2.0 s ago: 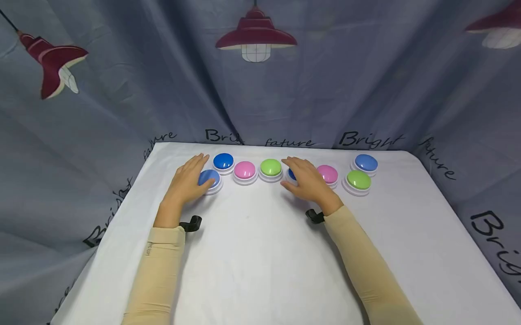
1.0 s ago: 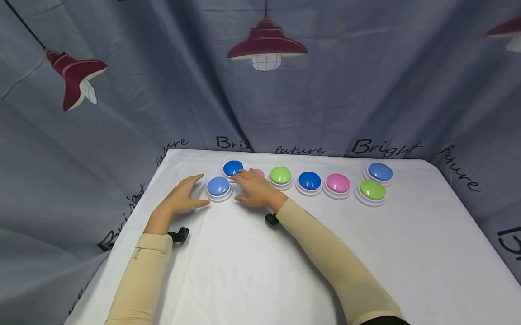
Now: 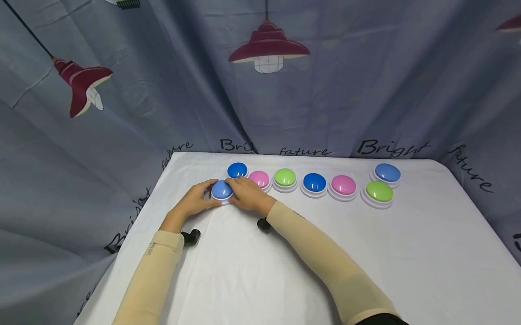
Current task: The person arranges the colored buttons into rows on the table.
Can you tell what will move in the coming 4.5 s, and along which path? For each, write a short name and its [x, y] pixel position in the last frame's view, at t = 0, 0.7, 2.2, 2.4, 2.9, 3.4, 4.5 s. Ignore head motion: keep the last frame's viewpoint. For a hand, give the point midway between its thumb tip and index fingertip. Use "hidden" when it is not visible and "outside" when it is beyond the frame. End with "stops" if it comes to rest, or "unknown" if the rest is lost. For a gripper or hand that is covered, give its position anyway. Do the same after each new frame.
light blue button: [222, 190] [223, 210] [232, 259] stops
left hand: [226, 192] [228, 210] [237, 262] [237, 263] [235, 257] [246, 208] [259, 182]
right hand: [233, 190] [235, 209] [244, 261] [244, 263] [244, 256] [259, 206] [266, 181]

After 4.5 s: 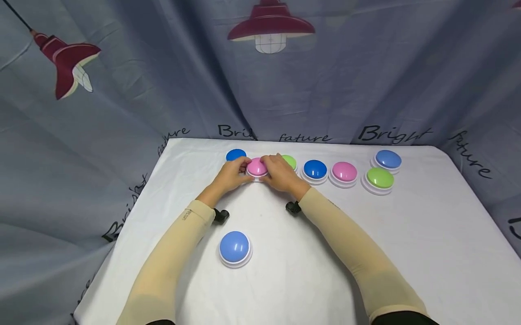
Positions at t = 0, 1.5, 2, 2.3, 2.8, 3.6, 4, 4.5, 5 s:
pink button: [257, 168] [241, 200] [242, 210] [242, 214] stops
left hand: [259, 170] [243, 202] [244, 214] [244, 217] [243, 217] [236, 183] [237, 169] [239, 162] [240, 160]
right hand: [266, 169] [250, 203] [251, 214] [251, 218] [251, 218] [252, 183] [252, 168] [250, 161] [247, 161]

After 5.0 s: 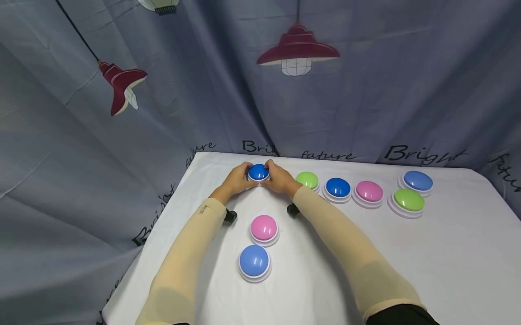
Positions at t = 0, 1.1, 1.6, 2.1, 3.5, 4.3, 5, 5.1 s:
dark blue button: [259, 173] [270, 187] [281, 205] [289, 231] [290, 268] stops
left hand: [262, 173] [273, 187] [282, 206] [288, 232] [289, 270] [289, 272] [291, 254] [292, 248]
right hand: [268, 174] [281, 188] [294, 206] [301, 234] [302, 272] [301, 275] [309, 251] [312, 243]

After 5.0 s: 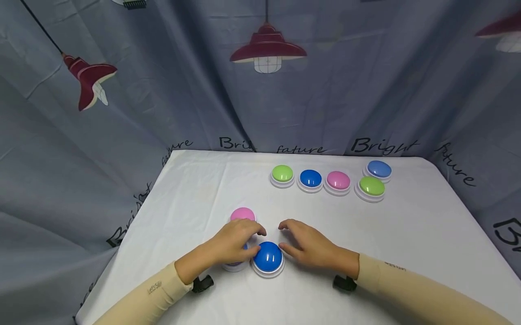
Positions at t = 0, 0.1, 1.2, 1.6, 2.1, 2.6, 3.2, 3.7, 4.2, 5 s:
green button: [282, 174] [282, 174] [282, 174] [282, 174] [282, 174] [282, 175] [281, 175] [279, 180] [275, 198] [274, 217]
left hand: [268, 241] [270, 236] [272, 198] [274, 185] [277, 175] [281, 175] [284, 176] [281, 180] [278, 198] [278, 217]
right hand: [285, 238] [288, 231] [298, 193] [297, 183] [295, 179] [293, 178] [292, 177] [288, 182] [284, 201] [284, 221]

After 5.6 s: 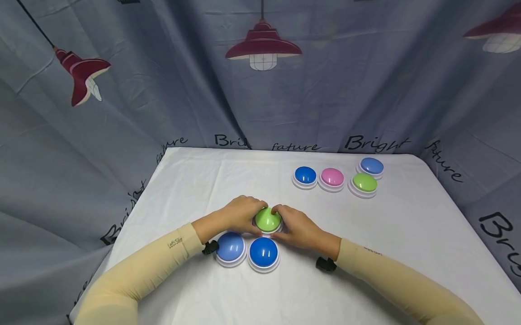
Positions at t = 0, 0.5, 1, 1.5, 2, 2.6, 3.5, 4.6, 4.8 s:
dark blue button: [305, 176] [305, 176] [305, 176] [305, 176] [305, 176] [306, 176] [305, 191] [302, 238] [301, 243]
left hand: [272, 223] [271, 222] [273, 204] [292, 186] [300, 175] [310, 175] [310, 190] [309, 238] [308, 244]
right hand: [277, 225] [277, 226] [293, 212] [312, 185] [317, 178] [316, 178] [314, 194] [313, 243] [312, 248]

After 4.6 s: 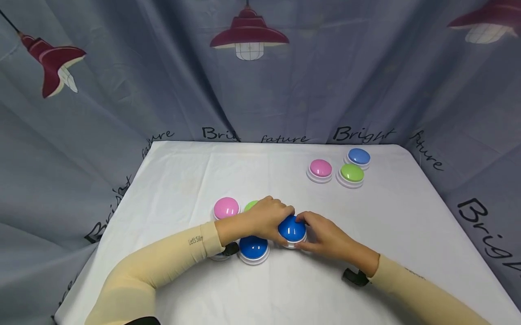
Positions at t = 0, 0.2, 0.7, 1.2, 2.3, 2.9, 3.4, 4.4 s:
dark blue button: [291, 230] [290, 235] [288, 248] stops
left hand: [298, 230] [297, 236] [294, 249] [295, 250] [299, 211] [306, 174] [315, 167] [322, 172]
right hand: [302, 235] [301, 239] [299, 251] [299, 253] [311, 217] [327, 179] [334, 170] [327, 175]

